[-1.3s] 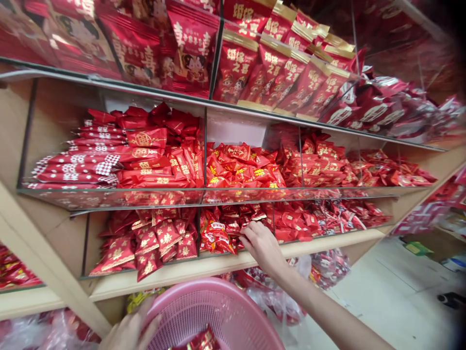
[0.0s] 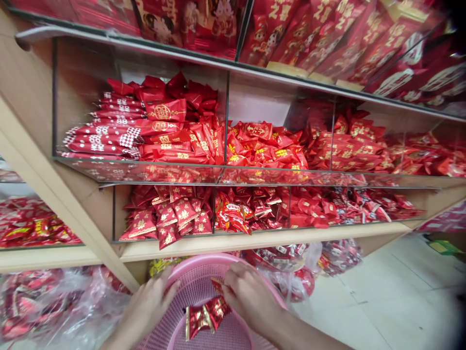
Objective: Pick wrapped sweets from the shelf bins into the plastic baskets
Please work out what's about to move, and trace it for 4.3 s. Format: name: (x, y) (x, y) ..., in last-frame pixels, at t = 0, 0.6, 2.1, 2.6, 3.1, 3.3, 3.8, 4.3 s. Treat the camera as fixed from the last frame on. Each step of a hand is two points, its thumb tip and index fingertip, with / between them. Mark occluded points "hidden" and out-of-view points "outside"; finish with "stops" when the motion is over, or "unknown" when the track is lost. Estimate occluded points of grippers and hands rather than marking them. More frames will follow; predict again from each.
pink plastic basket: (211, 316) (221, 310) hidden hidden hidden (219, 317) (219, 320) (218, 322)
dark red and gold wrapped sweet: (219, 287) (225, 304) hidden hidden hidden hidden hidden hidden
dark red and gold wrapped sweet: hidden hidden hidden hidden (260, 224) (242, 255) (237, 297) (238, 299)
right hand: (229, 284)/(227, 289) (192, 300)/(194, 297) (250, 192)/(249, 194) (260, 194)/(257, 198) (267, 216)/(273, 230) (258, 248)/(260, 256) (229, 278)/(232, 281) (222, 286)/(221, 290)

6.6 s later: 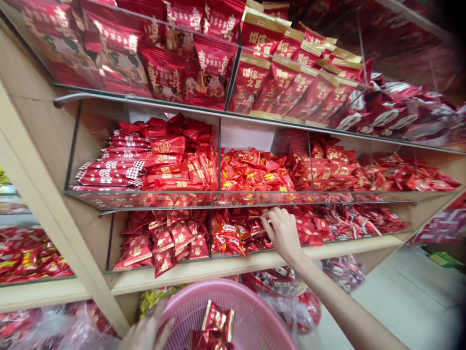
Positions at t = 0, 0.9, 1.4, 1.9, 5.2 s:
dark red and gold wrapped sweet: hidden (227, 317) (205, 342) (208, 342) hidden
right hand: (263, 217)/(263, 220) (236, 313)/(239, 324) outside (217, 330)/(214, 312) (242, 218)/(240, 220)

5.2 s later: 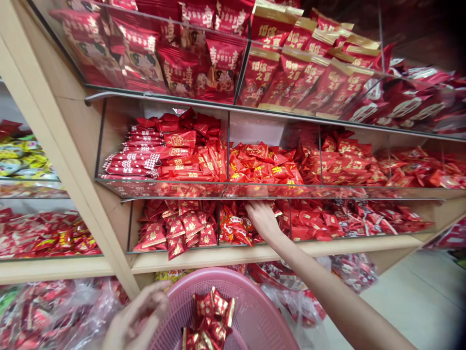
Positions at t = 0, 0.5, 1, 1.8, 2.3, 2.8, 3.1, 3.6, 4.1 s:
dark red and gold wrapped sweet: hidden (257, 239) (227, 285) (229, 295) (232, 306) (237, 325) (237, 324) (251, 339) outside
left hand: (164, 307)/(168, 284) (187, 297)/(194, 278) (218, 278)/(216, 296) (213, 289)/(211, 310) (215, 295)/(217, 317) unknown
right hand: (249, 210)/(247, 212) (269, 245)/(268, 248) (241, 284)/(241, 291) (249, 287)/(247, 296) (250, 296)/(250, 307) (246, 301)/(227, 308) (249, 301)/(234, 308) (245, 315)/(251, 331) (237, 343)/(237, 340)

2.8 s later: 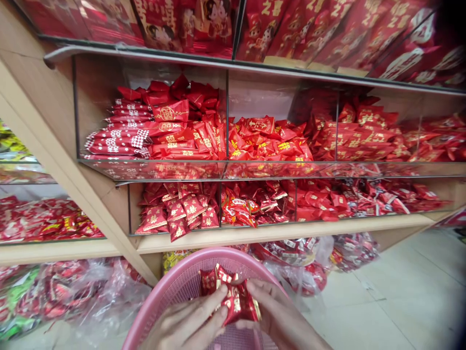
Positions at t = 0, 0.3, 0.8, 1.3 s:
dark red and gold wrapped sweet: (239, 302) (238, 301) (253, 312) (252, 325)
right hand: (247, 280)/(229, 286) (250, 281)/(235, 287) (246, 291)/(253, 304) (239, 313)/(240, 310)

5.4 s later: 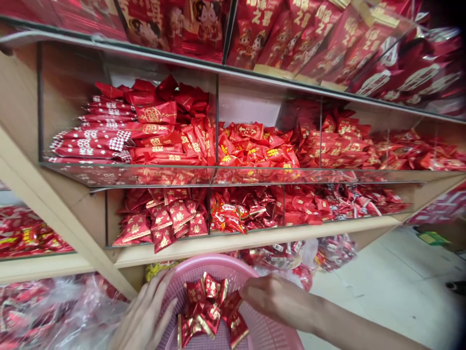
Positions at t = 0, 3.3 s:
pink plastic basket: (215, 319) (206, 314)
dark red and gold wrapped sweet: (232, 303) (234, 328)
left hand: (171, 300)/(173, 272) (158, 305)/(160, 280)
right hand: (248, 299)/(252, 310) (276, 330)/(258, 281)

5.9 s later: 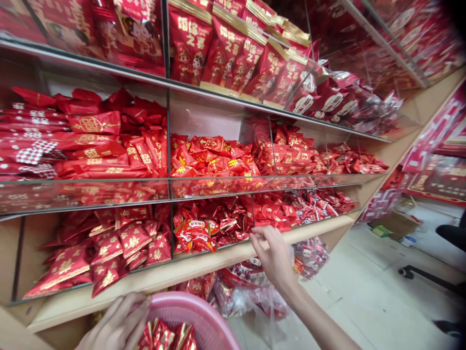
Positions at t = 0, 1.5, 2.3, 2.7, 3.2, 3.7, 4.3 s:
pink plastic basket: (171, 336) (155, 349) outside outside outside outside outside
dark red and gold wrapped sweet: hidden hidden outside (155, 349) hidden hidden hidden
right hand: (252, 237)/(250, 235) (230, 210)/(229, 213) (188, 317)/(189, 330) (157, 348)/(160, 348) (185, 286)/(182, 282) (208, 219)/(211, 216) (221, 208)/(220, 207)

